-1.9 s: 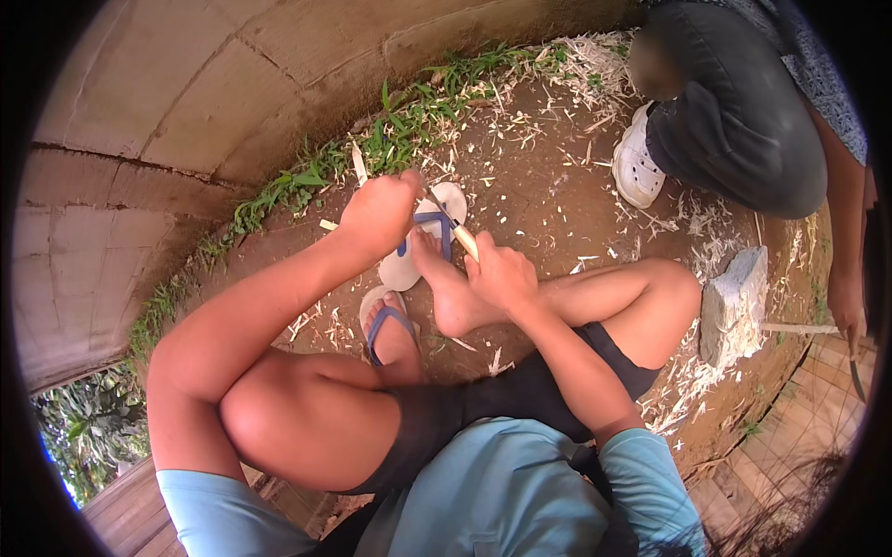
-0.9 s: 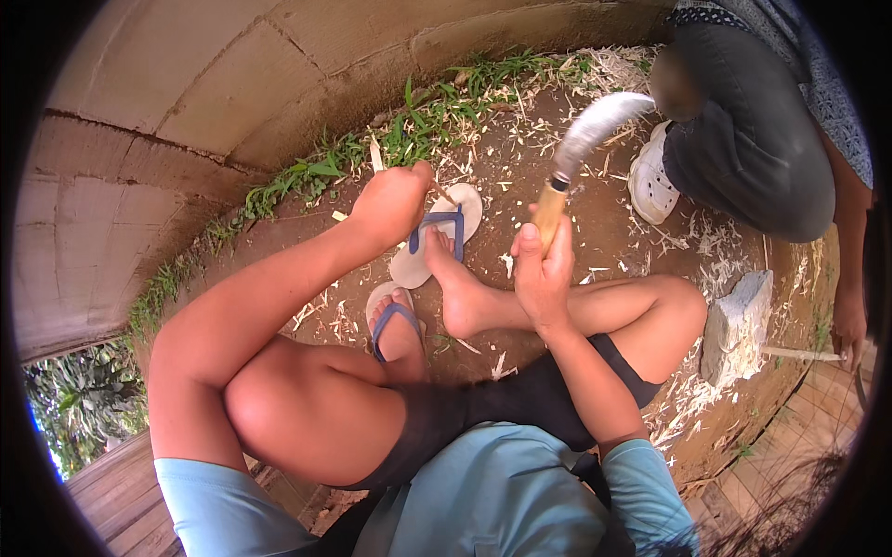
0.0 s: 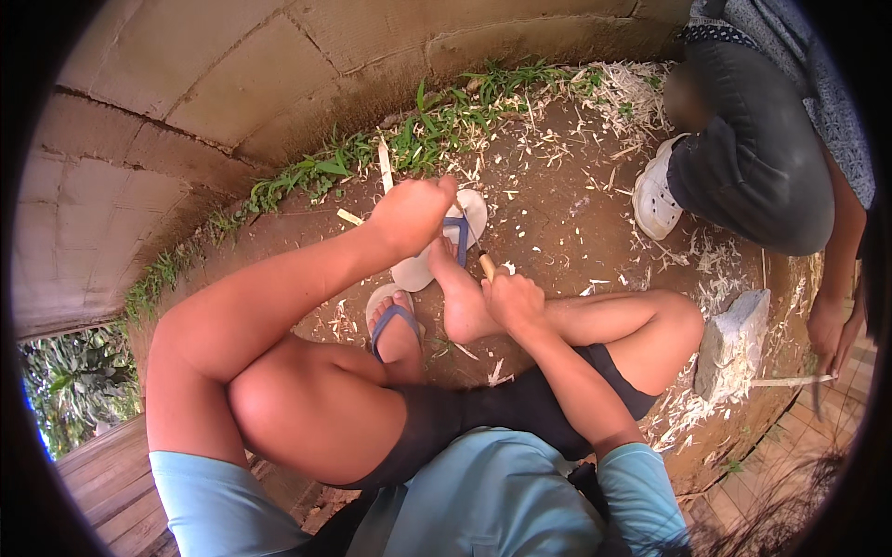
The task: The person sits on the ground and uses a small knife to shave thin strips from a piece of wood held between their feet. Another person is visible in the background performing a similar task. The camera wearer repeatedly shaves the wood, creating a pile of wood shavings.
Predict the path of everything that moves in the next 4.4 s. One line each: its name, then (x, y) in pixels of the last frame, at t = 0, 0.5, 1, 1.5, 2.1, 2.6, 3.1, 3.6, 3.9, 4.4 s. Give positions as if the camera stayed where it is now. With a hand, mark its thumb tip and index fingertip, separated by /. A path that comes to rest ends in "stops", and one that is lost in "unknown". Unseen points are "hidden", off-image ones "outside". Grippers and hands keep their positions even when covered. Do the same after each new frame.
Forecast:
curved knife with wooden handle: (481, 251) (476, 242) (515, 183) (470, 220) (473, 223) (483, 229) (461, 222) (476, 218) (477, 229) (475, 229)
thin wooden stick: (456, 203) (458, 209) (449, 193) (453, 197) (454, 196) (452, 195) (441, 196) (439, 187) (427, 192) (428, 189)
left hand: (433, 211)/(433, 195) (439, 213)/(438, 200) (425, 189)/(422, 182) (426, 206)/(428, 189) (430, 200)/(430, 186) (434, 190)/(426, 183) (429, 188)/(418, 183) (413, 181)/(405, 177) (405, 178)/(397, 172) (413, 177)/(408, 168)
right hand: (483, 278)/(503, 277) (481, 276)/(499, 274) (490, 228)/(498, 228) (479, 253)/(494, 250) (481, 259)/(497, 259) (497, 258)/(510, 253) (472, 259)/(486, 256) (494, 252)/(497, 244) (487, 263)/(490, 253) (482, 257)/(489, 245)

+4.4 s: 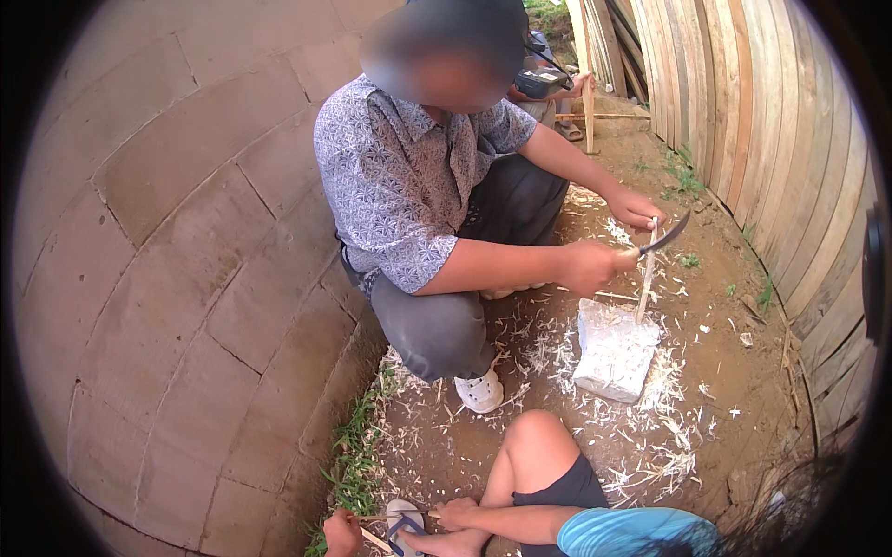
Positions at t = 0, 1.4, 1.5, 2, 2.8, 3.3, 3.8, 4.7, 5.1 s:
curved knife with wooden handle: (425, 512) (407, 520) (407, 520) (401, 524) (412, 521) (411, 522) (395, 512) (414, 525) (399, 506)
left hand: (356, 520)/(351, 518) (362, 525)/(353, 522) (362, 527)/(352, 523) (357, 535)/(350, 530) (366, 532)/(361, 526) stops
right hand: (445, 520)/(444, 511) (414, 533)/(433, 529) (418, 530)/(431, 526) (419, 533)/(425, 524) (428, 529)/(437, 520) (428, 529)/(437, 521) (415, 524)/(423, 513) (434, 535)/(442, 525) (407, 525)/(410, 514)

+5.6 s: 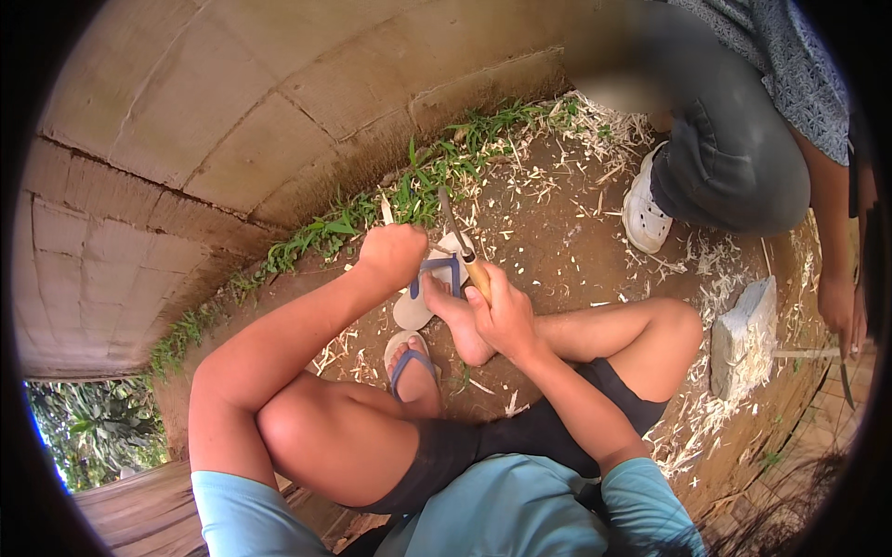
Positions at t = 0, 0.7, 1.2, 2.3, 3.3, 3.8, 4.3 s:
curved knife with wooden handle: (468, 256) (458, 283) (456, 281) (462, 278) (472, 247) stops
left hand: (410, 253)/(407, 249) (410, 245)/(402, 245) (408, 235)/(395, 237) (407, 254)/(398, 247) (418, 254)/(419, 244) (418, 257)/(416, 246) (425, 258)/(420, 248)
right hand: (472, 289)/(483, 267) (462, 306)/(473, 306) (463, 305)/(468, 300) (472, 305)/(479, 297) (477, 287)/(492, 276) stops

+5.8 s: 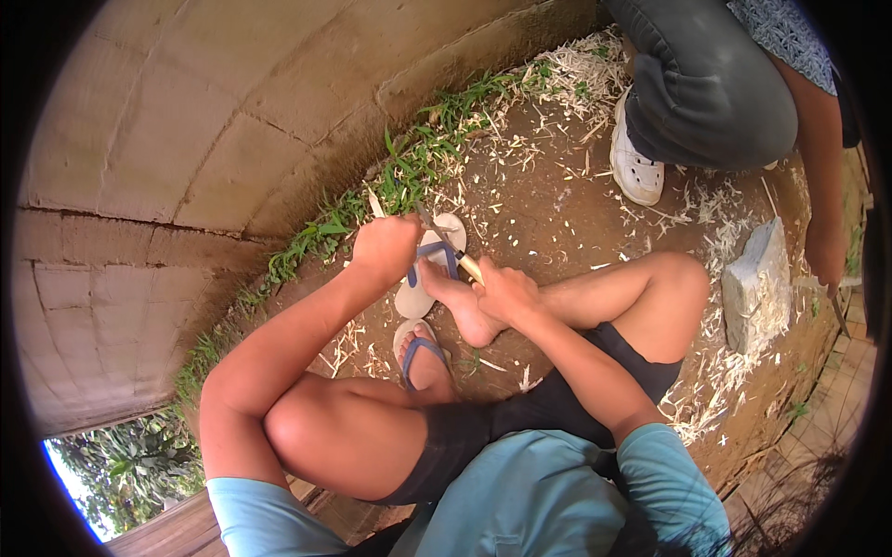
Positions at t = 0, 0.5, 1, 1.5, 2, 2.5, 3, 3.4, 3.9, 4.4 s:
curved knife with wooden handle: (459, 255) (454, 247) (447, 232) (457, 234) (459, 218) (467, 254) (451, 244) (450, 247) (455, 249) (455, 237)
right hand: (476, 281)/(486, 267) (472, 272)/(483, 261) (467, 263)/(481, 253) (473, 266)/(488, 257) (472, 260)/(490, 253) (475, 277)/(490, 268) (469, 275)/(484, 269) (473, 277)/(488, 270) (473, 279)/(487, 273) (472, 271)/(487, 265)

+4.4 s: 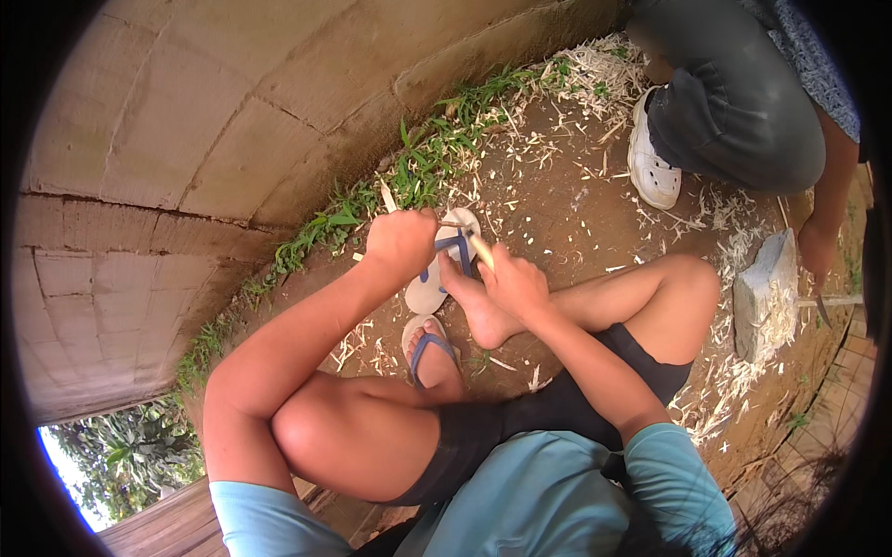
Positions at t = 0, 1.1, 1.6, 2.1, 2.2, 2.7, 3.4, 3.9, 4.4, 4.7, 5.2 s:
curved knife with wooden handle: (470, 234) (471, 251) (472, 218) (471, 250) (474, 246) (478, 251) (460, 224) (466, 207) (472, 247) (486, 265) (473, 257)
left hand: (426, 236)/(417, 232) (428, 220)/(414, 215) (404, 225)/(393, 222) (412, 233)/(404, 232) (408, 231)/(401, 228) (426, 236)/(419, 228) (427, 243)/(422, 228) (432, 245)/(423, 231) (424, 231)/(411, 229) (433, 233)/(418, 227) (420, 232)/(404, 228)
right hand: (486, 269)/(501, 264) (484, 280)/(491, 266) (489, 250)/(502, 236) (488, 278)/(501, 269) (489, 273)/(502, 263) (493, 282)/(508, 271) (482, 259)/(496, 249) (485, 246)/(497, 235) (472, 287)/(487, 280) (466, 307)/(478, 300) (463, 297)/(470, 292)

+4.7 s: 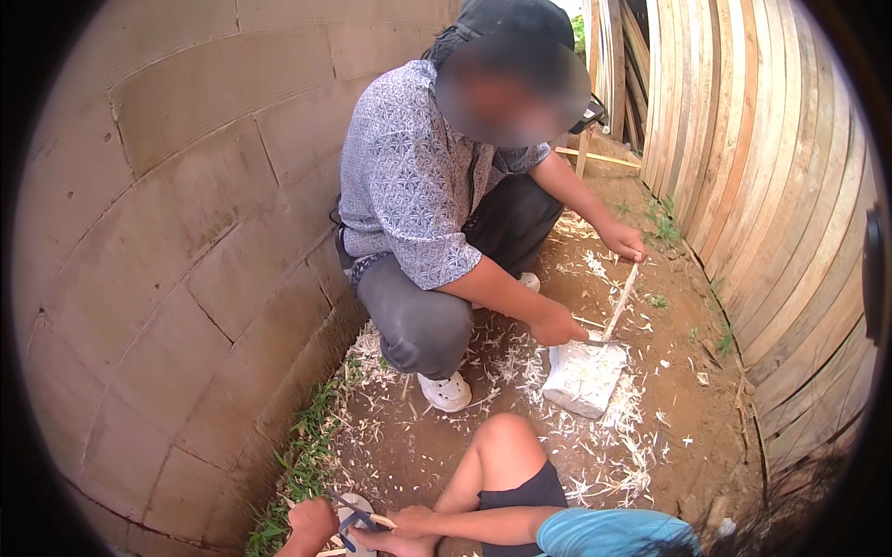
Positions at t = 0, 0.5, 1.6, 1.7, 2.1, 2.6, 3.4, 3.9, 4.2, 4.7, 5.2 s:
curved knife with wooden handle: (368, 515) (364, 517) (362, 517) (364, 515) (376, 480) (364, 475) (364, 510) (371, 511) (355, 500) (368, 514) (380, 512)
left hand: (329, 515)/(319, 515) (322, 518)/(311, 520) (327, 524)/(318, 523) (330, 526)/(320, 524) (347, 527)/(335, 522) (338, 527)/(330, 523) (326, 518)/(321, 516) (329, 520)/(324, 517) (326, 514)/(322, 516) (317, 519)/(313, 518) (326, 513)/(323, 513)
right hand: (371, 542)/(383, 538) (374, 542)/(381, 539) (384, 527)/(387, 521) (383, 524)/(386, 518) (377, 504)/(384, 490) (368, 507)/(372, 498) (389, 520)/(399, 511) (396, 524)/(398, 514) (374, 510)/(380, 503) (394, 523)/(395, 512) (402, 520)/(403, 510)

